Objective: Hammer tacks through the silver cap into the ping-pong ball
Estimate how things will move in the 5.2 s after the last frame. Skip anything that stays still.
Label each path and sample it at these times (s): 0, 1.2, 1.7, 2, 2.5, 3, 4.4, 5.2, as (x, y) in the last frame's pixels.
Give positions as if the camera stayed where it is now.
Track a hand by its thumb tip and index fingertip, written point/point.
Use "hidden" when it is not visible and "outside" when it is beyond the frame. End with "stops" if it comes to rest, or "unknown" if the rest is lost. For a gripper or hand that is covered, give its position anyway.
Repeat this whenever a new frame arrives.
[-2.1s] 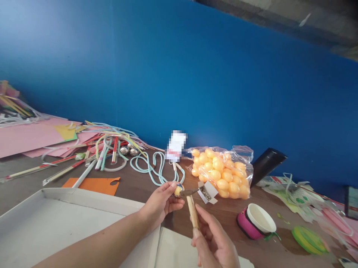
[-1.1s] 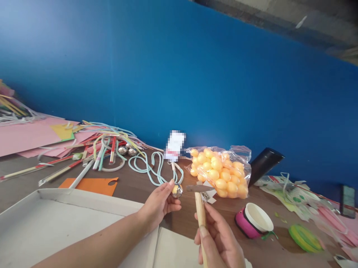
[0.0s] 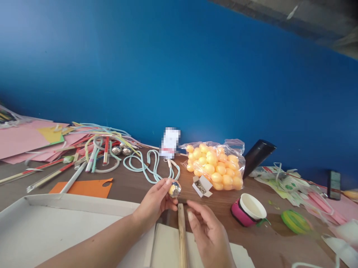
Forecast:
ping-pong ball with silver studded cap: (175, 190) (197, 203) (217, 198) (218, 197) (212, 197) (218, 197) (198, 201) (196, 203)
left hand: (172, 181)/(178, 185) (199, 188)/(201, 189) (209, 187)/(206, 185) (206, 193)/(204, 190) (202, 188)/(202, 185) (202, 185)/(202, 185) (188, 197)/(189, 196) (191, 201)/(188, 202)
right hand: (191, 213)/(187, 203) (204, 202)/(198, 200) (223, 199)/(217, 196) (223, 198)/(218, 196) (219, 199)/(213, 197) (225, 198)/(218, 197) (206, 202)/(202, 190) (200, 202)/(198, 192)

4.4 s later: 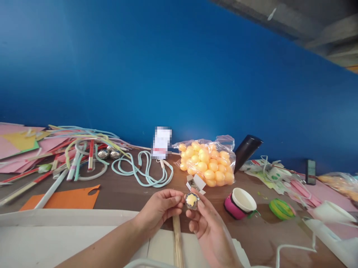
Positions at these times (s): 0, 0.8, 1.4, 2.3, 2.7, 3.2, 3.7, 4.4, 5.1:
left hand: (181, 198)/(183, 196) (184, 202)/(182, 204) (183, 201)/(182, 204) (183, 201)/(182, 204) (183, 201)/(182, 204) (185, 203)/(182, 205) (185, 203)/(183, 207) (185, 204)/(180, 205) (185, 203)/(180, 206)
right hand: (200, 202)/(196, 189) (194, 202)/(191, 192) (190, 204)/(188, 192) (191, 207)/(189, 192) (191, 207)/(189, 193) (192, 208)/(190, 194) (192, 209)/(191, 194) (192, 211)/(190, 196) (190, 210)/(188, 194)

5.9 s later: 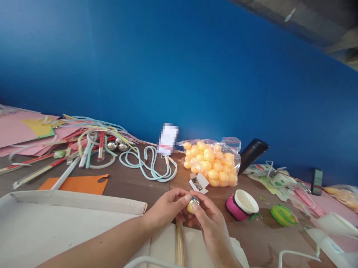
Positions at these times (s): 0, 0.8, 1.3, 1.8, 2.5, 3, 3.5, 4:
small hammer with wooden handle: (180, 232) (179, 217) (200, 202) (199, 201) (193, 202) stops
ping-pong ball with silver studded cap: (193, 205) (173, 176) (172, 176) (175, 180) (175, 183) stops
left hand: (191, 195)/(193, 200) (169, 171)/(173, 172) (171, 172)/(172, 173) (175, 176)/(177, 176) (177, 177)/(176, 179) stops
right hand: (193, 202)/(190, 194) (182, 231)/(180, 201) (195, 204)/(194, 196) (196, 204)/(196, 189) (194, 203)/(194, 189) stops

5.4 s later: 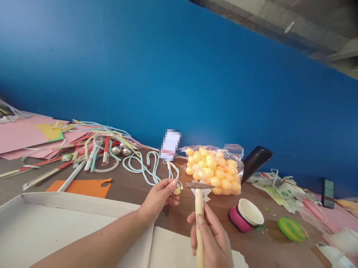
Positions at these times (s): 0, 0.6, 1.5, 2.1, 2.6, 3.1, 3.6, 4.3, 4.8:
small hammer with wooden handle: (200, 211) (197, 211) (194, 213) (192, 216) (178, 225) (178, 233) stops
ping-pong ball with silver studded cap: (177, 188) (177, 189) (175, 188) (174, 186) (175, 187) (186, 211) (188, 212) (200, 208) (202, 208)
left hand: (177, 182)/(179, 185) (176, 182)/(179, 186) (176, 180)/(177, 186) (175, 179)/(175, 183) (174, 179)/(176, 184) (188, 198)/(189, 200) (189, 199)/(189, 206) (202, 192)/(201, 193) (204, 191)/(201, 185)
right hand: (200, 213)/(198, 197) (196, 213)/(196, 196) (194, 212)/(193, 197) (190, 212)/(188, 202) (182, 222)/(179, 213) (194, 211)/(192, 194) (193, 210)/(189, 199) (205, 204)/(199, 200) (209, 205)/(203, 201)

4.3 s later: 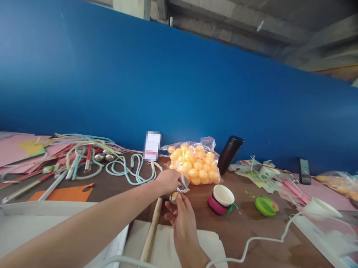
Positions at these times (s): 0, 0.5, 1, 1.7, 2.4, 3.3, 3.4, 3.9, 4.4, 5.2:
ping-pong ball with silver studded cap: (175, 197) (176, 197) (173, 199) (169, 200) (164, 205) (167, 196) (167, 196) (164, 197) stops
left hand: (180, 184)/(179, 185) (184, 184)/(182, 179) (184, 185)/(182, 180) (179, 178)/(177, 181) (161, 195)/(159, 199) (159, 189)/(161, 190) (160, 192)/(162, 193) (159, 193)/(160, 196) (160, 193)/(160, 196) (159, 195)/(157, 197)
right hand: (178, 193)/(176, 191) (181, 193)/(178, 191) (176, 194)/(175, 193) (173, 194)/(170, 195) (167, 200)/(163, 192) (166, 199)/(172, 185) (165, 200)/(172, 185) (164, 203)/(169, 188) stops

